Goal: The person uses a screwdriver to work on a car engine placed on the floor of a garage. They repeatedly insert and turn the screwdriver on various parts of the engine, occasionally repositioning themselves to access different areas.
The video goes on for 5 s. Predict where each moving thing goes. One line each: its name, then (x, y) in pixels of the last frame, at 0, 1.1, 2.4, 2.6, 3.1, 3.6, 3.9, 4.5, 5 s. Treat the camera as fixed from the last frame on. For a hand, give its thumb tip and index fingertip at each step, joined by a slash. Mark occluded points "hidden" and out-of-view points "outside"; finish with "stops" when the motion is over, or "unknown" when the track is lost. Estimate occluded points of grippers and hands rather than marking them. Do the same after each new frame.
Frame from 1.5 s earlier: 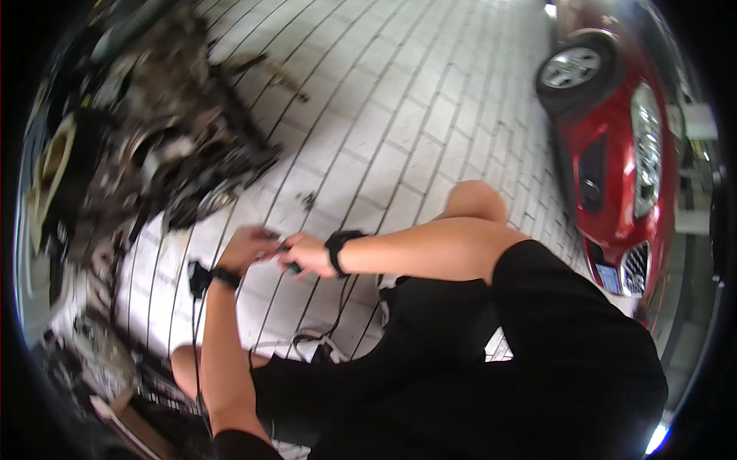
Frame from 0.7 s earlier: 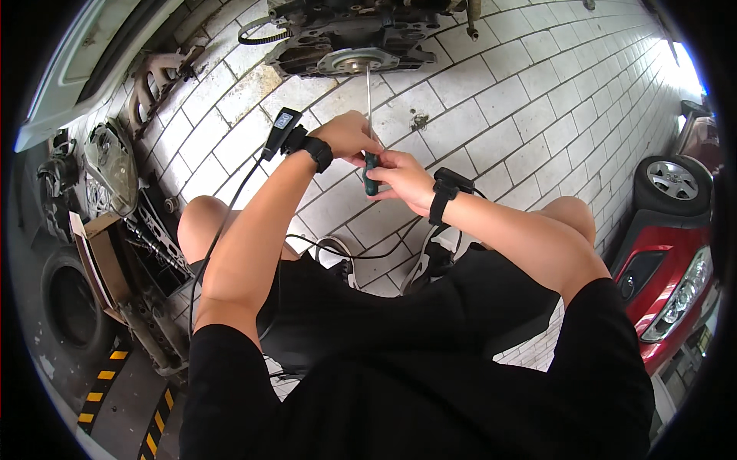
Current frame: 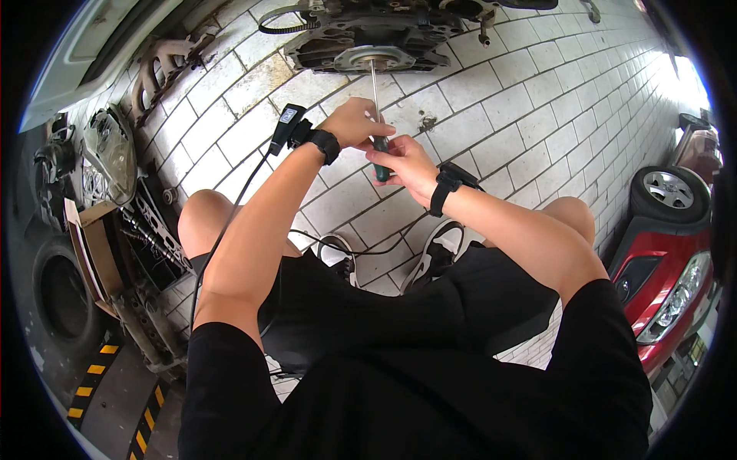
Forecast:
left hand: (388, 131)/(378, 130) (393, 135)/(376, 138) (388, 138)/(380, 137) (394, 135)/(373, 135) (400, 149)/(378, 149) (398, 141)/(378, 143) (398, 137)/(379, 139) (394, 130)/(389, 129) (397, 135)/(379, 139)
right hand: (371, 151)/(377, 153) (374, 155)/(374, 157) (376, 157)/(368, 155) (373, 160)/(371, 160) (382, 173)/(381, 174) (381, 168)/(380, 169) (381, 164)/(379, 166) (376, 159)/(380, 158) (376, 152)/(376, 154)

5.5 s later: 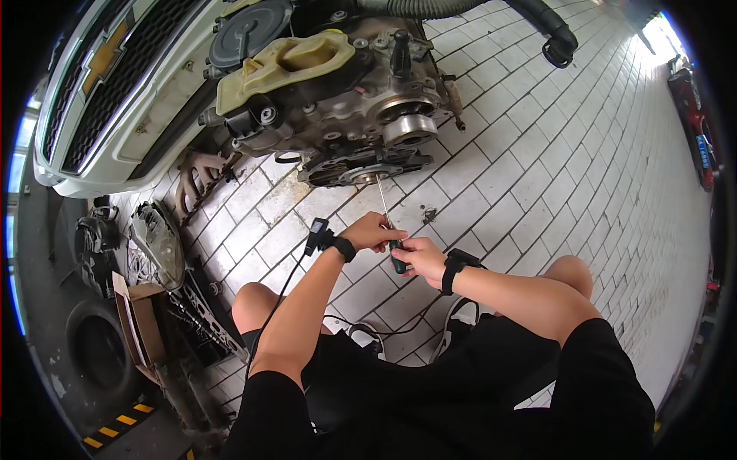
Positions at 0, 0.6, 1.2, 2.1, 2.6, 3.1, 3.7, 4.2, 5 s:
green-handled screwdriver: (393, 240) (391, 239) (398, 284) hidden hidden hidden hidden hidden outside
left hand: (404, 235)/(393, 239) (403, 231)/(386, 239) (417, 277)/(394, 279) (123, 433)/(138, 442) outside (627, 362)/(611, 323) (659, 181)/(630, 166) (690, 259)/(666, 241) outside
right hand: (390, 251)/(390, 254) (390, 250)/(388, 253) (392, 308)/(388, 302) unknown

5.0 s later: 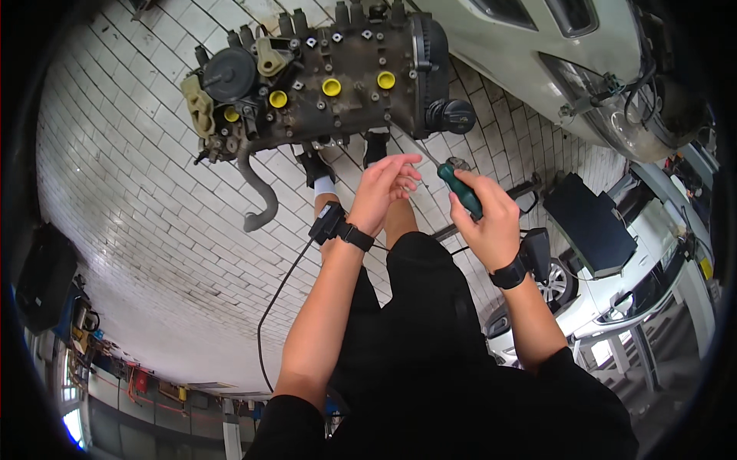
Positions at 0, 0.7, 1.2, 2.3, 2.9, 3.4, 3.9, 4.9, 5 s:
green-handled screwdriver: (444, 171) (441, 167) (424, 161) (437, 166) (436, 167) (434, 169) (433, 170) (425, 174) (425, 173)
left hand: (398, 160)/(415, 160) (437, 176)/(453, 190) (418, 156)/(454, 166) (423, 142)/(448, 161) (423, 142)/(444, 166) (417, 141)/(440, 168) (418, 142)/(440, 168) (414, 147)/(433, 173) (411, 145)/(429, 176)
right hand: (457, 195)/(461, 175) (453, 193)/(458, 173) (429, 187)/(445, 160) (456, 209)/(470, 184) (446, 198)/(467, 187) (452, 201)/(467, 183) (454, 202)/(456, 180) (441, 204)/(446, 172) (441, 205)/(439, 178)

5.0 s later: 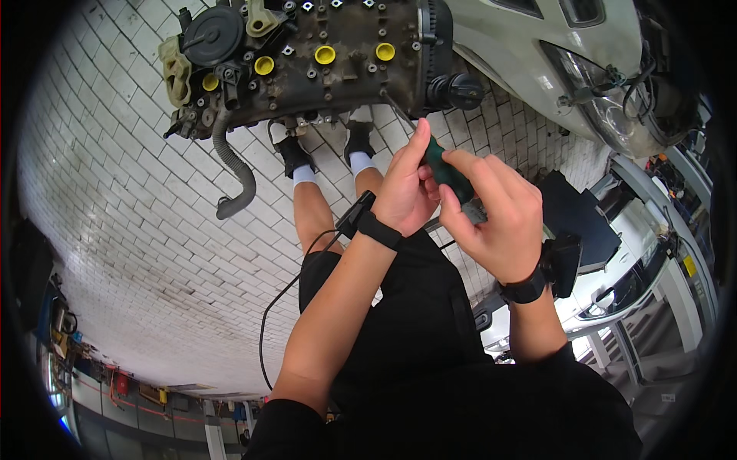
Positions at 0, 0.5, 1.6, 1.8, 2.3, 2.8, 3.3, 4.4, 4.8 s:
green-handled screwdriver: (432, 148) (449, 125) (441, 117) (439, 110) (443, 86) (447, 92) (436, 100) (447, 94) (446, 97)
left hand: (414, 120)/(433, 155) (431, 102)/(461, 123) (424, 96)/(450, 114) (421, 86)/(450, 107) (422, 78)/(461, 81) (426, 69)/(454, 97) (420, 70)/(440, 100) (433, 68)/(459, 90) (433, 71)/(456, 92)
right hand: (453, 182)/(454, 150) (479, 153)/(470, 134) (469, 136)/(462, 123) (466, 143)/(466, 119) (467, 111)/(495, 106) (494, 135)/(478, 92) (472, 140)/(462, 95) (475, 135)/(493, 91) (476, 132)/(489, 97)

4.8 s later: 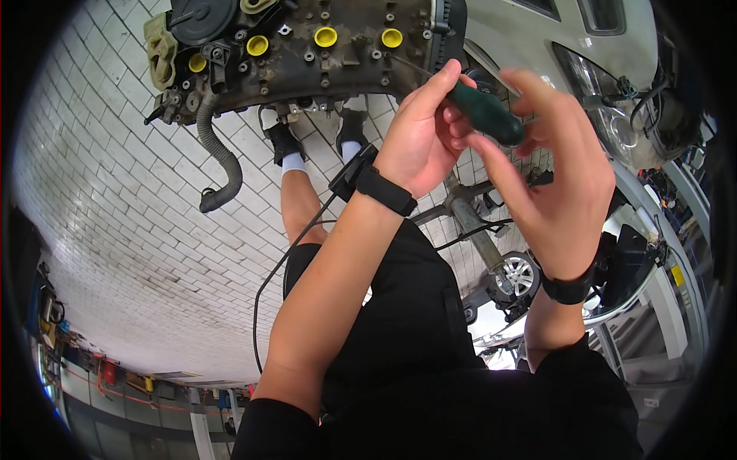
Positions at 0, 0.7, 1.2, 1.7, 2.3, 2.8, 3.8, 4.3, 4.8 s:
green-handled screwdriver: (458, 92) (456, 86) (462, 87) (456, 82) (458, 86) (465, 95) (379, 93) (369, 76) (377, 73)
left hand: (445, 62)/(467, 87) (442, 58)/(465, 81) (439, 60)/(466, 79) (438, 59)/(465, 75) (441, 62)/(466, 75) (445, 72)/(470, 84) (362, 69)/(399, 76) (355, 50)/(392, 64) (362, 47)/(396, 64)
right hand: (490, 134)/(510, 97) (495, 138)/(518, 93) (498, 138)/(519, 94) (503, 131)/(524, 107) (496, 136)/(519, 104) (496, 142)/(518, 101) (420, 144)/(412, 101) (432, 131)/(425, 83) (450, 125)/(445, 76)

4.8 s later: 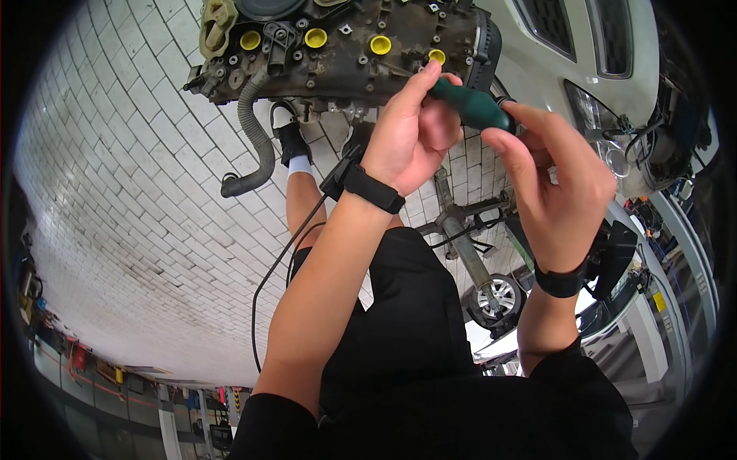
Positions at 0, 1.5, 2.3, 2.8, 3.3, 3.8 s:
green-handled screwdriver: (443, 89) (451, 94) (445, 91) (448, 97) (438, 202) (440, 212)
left hand: (428, 62)/(453, 84) (437, 71)/(460, 87) (430, 70)/(456, 85) (433, 72)/(457, 89) (438, 191)/(441, 198) (393, 205)/(391, 202)
right hand: (501, 143)/(509, 103) (495, 143)/(513, 97) (490, 143)/(508, 92) (486, 140)/(505, 114) (450, 237)/(461, 212) (442, 236)/(448, 227)

